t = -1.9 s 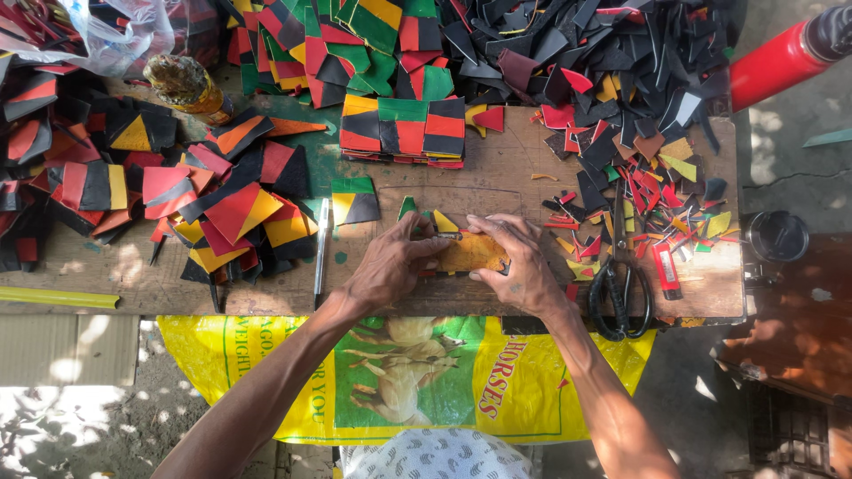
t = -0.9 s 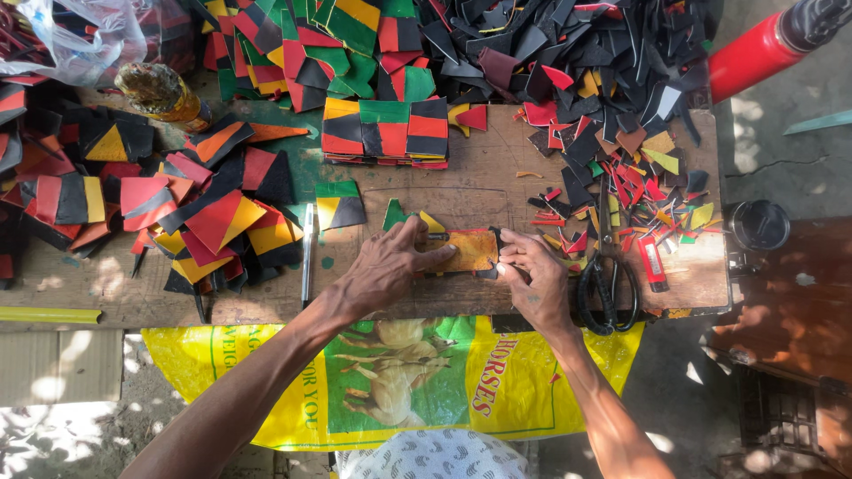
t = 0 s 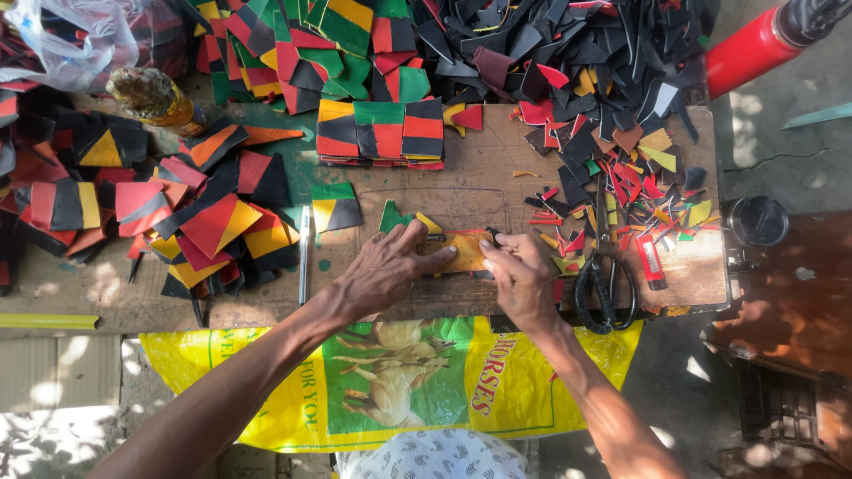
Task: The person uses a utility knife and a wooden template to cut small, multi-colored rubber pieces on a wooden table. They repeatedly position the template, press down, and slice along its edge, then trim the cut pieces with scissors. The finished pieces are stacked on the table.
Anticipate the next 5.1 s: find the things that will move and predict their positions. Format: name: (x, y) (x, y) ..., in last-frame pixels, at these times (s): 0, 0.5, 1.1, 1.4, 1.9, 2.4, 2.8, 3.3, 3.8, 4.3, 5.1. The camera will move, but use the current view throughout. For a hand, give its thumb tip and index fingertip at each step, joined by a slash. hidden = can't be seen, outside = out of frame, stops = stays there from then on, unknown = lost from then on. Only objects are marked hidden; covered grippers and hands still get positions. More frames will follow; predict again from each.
white and silver pen: (304, 254) (304, 254) (304, 254) (304, 254) (304, 254) (307, 251) (323, 226) (517, 234) (517, 245) (520, 251) (523, 250)
left hand: (406, 268)/(456, 252) (417, 265)/(420, 221) (364, 275)/(356, 230) (370, 275)/(368, 230) (369, 274)/(375, 233) (318, 273)/(301, 266) (353, 251)/(348, 249) (504, 252)/(504, 247) (496, 258)/(503, 253) (490, 261)/(508, 258) (494, 259)/(515, 253)
right hand: (493, 260)/(486, 241) (474, 277)/(457, 240) (458, 285)/(424, 242) (454, 287)/(421, 244) (450, 285)/(411, 246) (444, 283)/(412, 244) (429, 275)/(421, 245) (418, 278)/(418, 249) stops

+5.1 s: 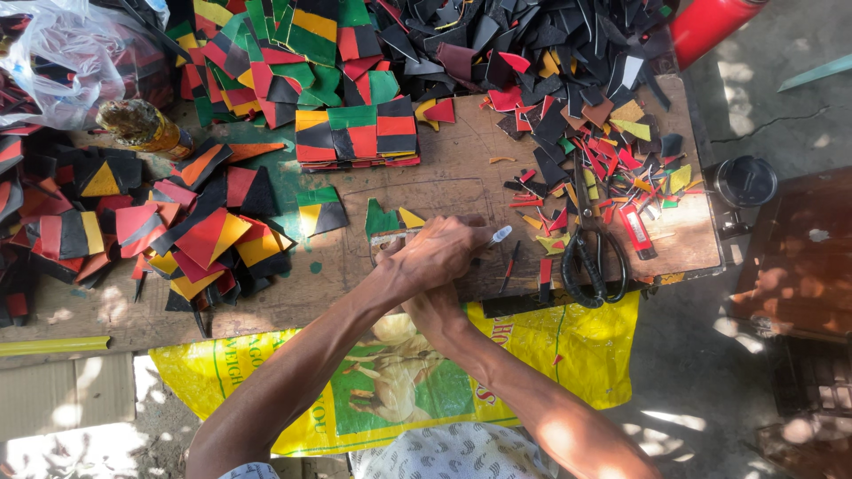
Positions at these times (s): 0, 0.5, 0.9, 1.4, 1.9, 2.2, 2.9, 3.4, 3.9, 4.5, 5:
white and silver pen: (494, 238) (493, 236) (498, 239) (498, 235) (487, 197) (489, 193) (485, 202) (472, 196) (448, 199) (415, 200) (400, 202)
left hand: (469, 251)/(489, 242) (466, 249)/(497, 235) (472, 246)/(503, 232) (478, 245)/(493, 238) (469, 222)/(476, 213) (472, 227)/(482, 208) (461, 224)/(478, 204) (461, 219)/(468, 206) (440, 226)/(451, 208) (422, 231)/(421, 212) (407, 218)/(415, 210)

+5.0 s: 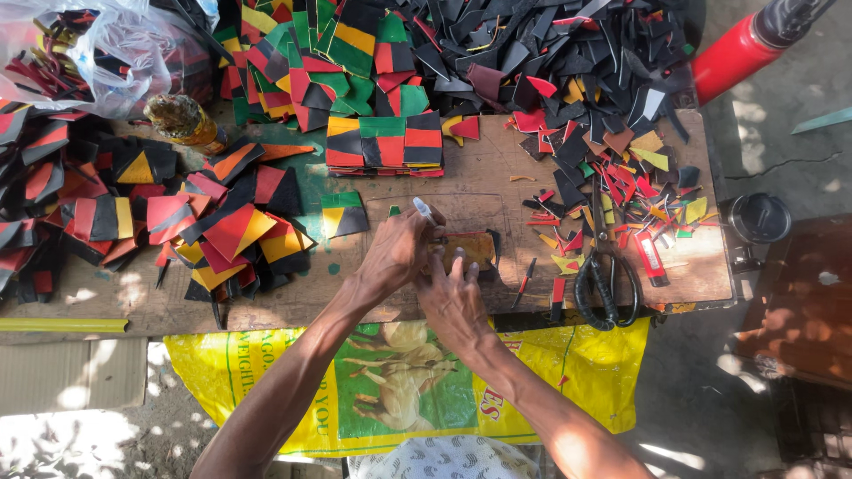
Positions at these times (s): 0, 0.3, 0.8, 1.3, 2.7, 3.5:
white and silver pen: (426, 213) (422, 224) (400, 219) (393, 223) (375, 235) (377, 247)
left hand: (431, 229)/(439, 222) (423, 241)/(431, 230) (414, 234)/(416, 225) (408, 236)/(413, 228) (377, 255)/(384, 241) (385, 269)/(391, 252)

